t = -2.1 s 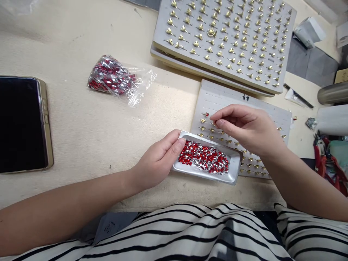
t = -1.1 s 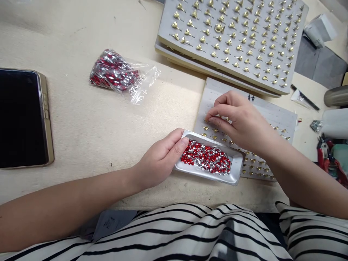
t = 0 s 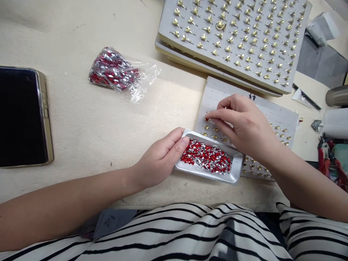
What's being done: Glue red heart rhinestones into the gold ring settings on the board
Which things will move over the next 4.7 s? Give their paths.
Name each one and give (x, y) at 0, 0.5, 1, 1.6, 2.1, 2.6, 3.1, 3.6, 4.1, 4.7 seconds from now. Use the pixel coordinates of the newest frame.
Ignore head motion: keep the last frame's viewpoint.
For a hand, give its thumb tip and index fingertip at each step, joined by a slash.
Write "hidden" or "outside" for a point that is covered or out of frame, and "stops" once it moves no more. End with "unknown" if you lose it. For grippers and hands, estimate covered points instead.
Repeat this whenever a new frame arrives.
small metal tray of red rhinestones: (209, 157) (209, 157) (208, 158) (208, 157) (208, 157) (208, 157) (209, 157) (212, 163) (217, 164) (215, 161)
left hand: (190, 137)/(184, 151) (190, 137)/(184, 151) (190, 137)/(186, 152) (191, 137)/(185, 151) (190, 137)/(185, 151) (190, 137)/(185, 151) (190, 137)/(185, 151) (198, 147)/(196, 156) (196, 146)/(194, 155) (194, 144)/(188, 155)
right hand: (215, 119)/(205, 119) (216, 121)/(207, 119) (216, 122)/(208, 121) (218, 120)/(207, 118) (218, 120)/(206, 117) (218, 122)/(209, 120) (228, 123)/(218, 119) (222, 172)/(214, 166) (239, 149)/(231, 148) (240, 143)/(236, 141)

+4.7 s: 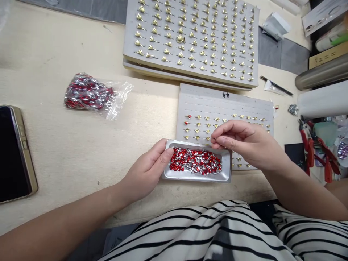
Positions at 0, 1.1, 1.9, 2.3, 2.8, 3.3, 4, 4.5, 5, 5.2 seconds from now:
red heart rhinestone: (215, 140) (214, 102) (212, 102) (213, 102) (210, 103) (207, 111) (199, 117) stops
right hand: (214, 140)/(212, 138) (218, 102)/(212, 102) (214, 102)/(210, 103) (216, 101)/(211, 102) (213, 103)/(210, 105) (210, 110)/(207, 112) (207, 116)/(197, 118) (207, 117)/(201, 117) stops

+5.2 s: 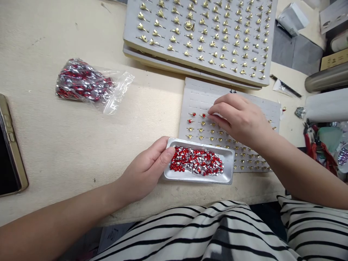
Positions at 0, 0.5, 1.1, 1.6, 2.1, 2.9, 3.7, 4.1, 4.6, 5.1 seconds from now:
left hand: (177, 146)/(176, 157) (177, 145)/(178, 156) (176, 146)/(176, 157) (180, 150)/(184, 153) (178, 150)/(180, 156) (177, 148)/(177, 157) (178, 148)/(181, 151) stops
right hand: (211, 116)/(208, 117) (207, 113)/(207, 112) (213, 113)/(212, 113) (213, 170)/(201, 163) (219, 167)/(209, 164) (224, 157)/(219, 149) (211, 161)/(203, 159) (226, 126)/(221, 124) (224, 124)/(221, 120) (221, 123)/(221, 121)

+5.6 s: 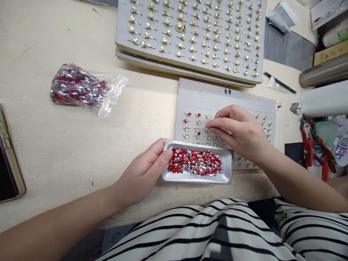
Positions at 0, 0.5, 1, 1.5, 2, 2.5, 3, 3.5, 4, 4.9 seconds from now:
red heart rhinestone: (198, 133) (198, 133) (199, 133) (213, 116) (210, 116) stops
right hand: (211, 128)/(206, 127) (204, 134)/(199, 134) (202, 133)/(201, 132) (214, 119)/(213, 120) (212, 117)/(210, 118) (212, 115)/(210, 118) (211, 116)/(209, 118) (215, 114)/(211, 115) (216, 117)/(208, 116) (215, 114)/(212, 115)

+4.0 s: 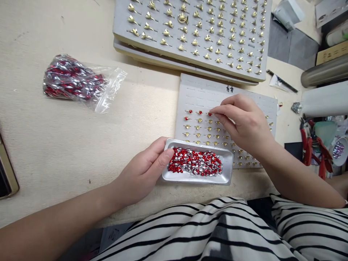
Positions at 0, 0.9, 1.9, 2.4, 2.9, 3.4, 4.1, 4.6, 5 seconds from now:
small metal tray of red rhinestones: (197, 162) (197, 162) (197, 161) (198, 161) (196, 167) (199, 167) stops
white plastic glue cone: (277, 82) (277, 82) (277, 82) (277, 82) (277, 82) (293, 81) (257, 129) (238, 128) (238, 129)
left hand: (175, 148)/(177, 157) (175, 146)/(175, 158) (175, 146)/(177, 156) (176, 147)/(176, 156) (179, 152)/(177, 149) (179, 149)/(178, 152) (179, 152)/(183, 158) stops
right hand: (218, 115)/(210, 114) (217, 112)/(214, 113) (218, 117)/(208, 116) (221, 117)/(210, 114) (296, 76)/(294, 78) (286, 84)/(290, 82) (242, 125)/(221, 124) (224, 124)/(208, 126) (223, 125)/(208, 127)

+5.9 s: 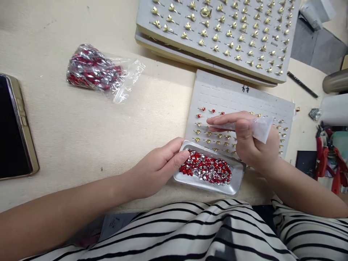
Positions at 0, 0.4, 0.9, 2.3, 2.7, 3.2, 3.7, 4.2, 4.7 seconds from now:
small metal tray of red rhinestones: (209, 168) (208, 168) (207, 167) (218, 179) (219, 194) (221, 195) (218, 191) (217, 188) (217, 186)
white plastic glue cone: (252, 128) (240, 126) (248, 128) hidden (324, 86) (307, 86) stops
red heart rhinestone: hidden hidden hidden hidden hidden hidden hidden (234, 161) (232, 152)
left hand: (190, 149)/(187, 161) (190, 150)/(185, 162) (189, 149)/(186, 161) (198, 168)/(202, 169) (203, 176)/(207, 179) (202, 177)/(209, 176) (203, 177)/(210, 170) (201, 173)/(210, 167) (199, 172)/(206, 168)
right hand: (235, 123)/(213, 123) (225, 122)/(207, 124) (237, 122)/(213, 122) unknown

